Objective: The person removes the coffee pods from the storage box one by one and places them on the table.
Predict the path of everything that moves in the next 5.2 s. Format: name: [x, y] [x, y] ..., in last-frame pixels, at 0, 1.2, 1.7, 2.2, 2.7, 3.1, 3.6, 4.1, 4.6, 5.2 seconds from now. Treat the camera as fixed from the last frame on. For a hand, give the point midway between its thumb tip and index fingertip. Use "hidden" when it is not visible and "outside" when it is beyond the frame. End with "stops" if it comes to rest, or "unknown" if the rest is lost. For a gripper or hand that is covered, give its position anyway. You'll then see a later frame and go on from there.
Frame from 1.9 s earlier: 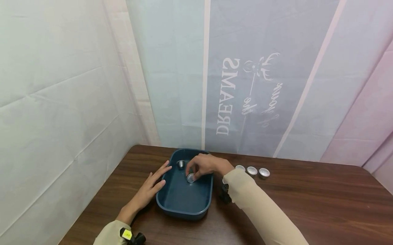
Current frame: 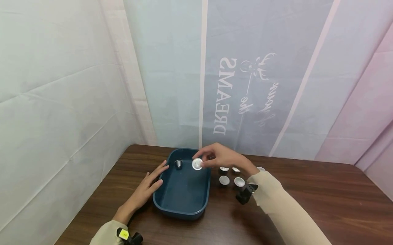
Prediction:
coffee pod with silver lid: [197, 164] [238, 165] [252, 172] [255, 180] [255, 183] [253, 185] stops
right hand: [200, 164] [242, 164] [257, 169] [260, 179] [261, 182] stops

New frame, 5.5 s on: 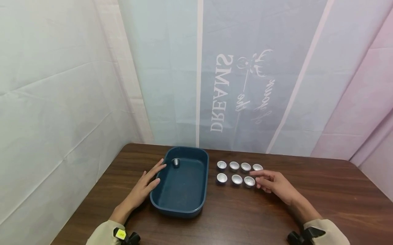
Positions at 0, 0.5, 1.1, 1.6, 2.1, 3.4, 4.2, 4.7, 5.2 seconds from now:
right hand: [258, 178] [257, 171] [238, 165] [218, 159] [211, 157] [182, 160] [177, 161] [176, 163] [176, 168]

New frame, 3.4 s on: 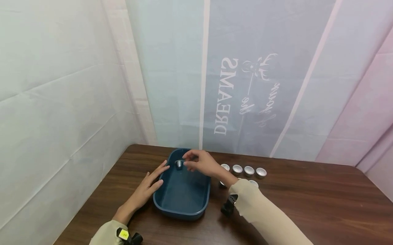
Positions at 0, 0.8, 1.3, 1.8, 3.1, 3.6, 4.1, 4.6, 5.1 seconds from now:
coffee pod with silver lid: [179, 164] [179, 164] [179, 163] [179, 165] [179, 169] [176, 168] [186, 166] [205, 165] [228, 166]
right hand: [186, 162] [181, 163] [179, 165] [180, 170] [177, 175] [177, 170] [188, 167] [207, 166] [232, 167]

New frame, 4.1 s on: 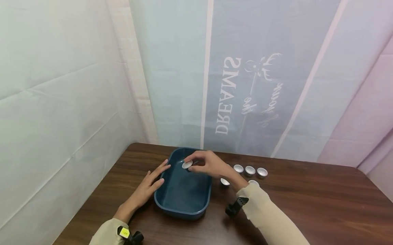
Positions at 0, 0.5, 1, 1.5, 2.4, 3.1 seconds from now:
coffee pod with silver lid: [187, 165] [207, 165] [230, 166] [250, 166] [270, 180] [266, 187]
right hand: [189, 167] [209, 166] [234, 167] [254, 168] [275, 182] [272, 190]

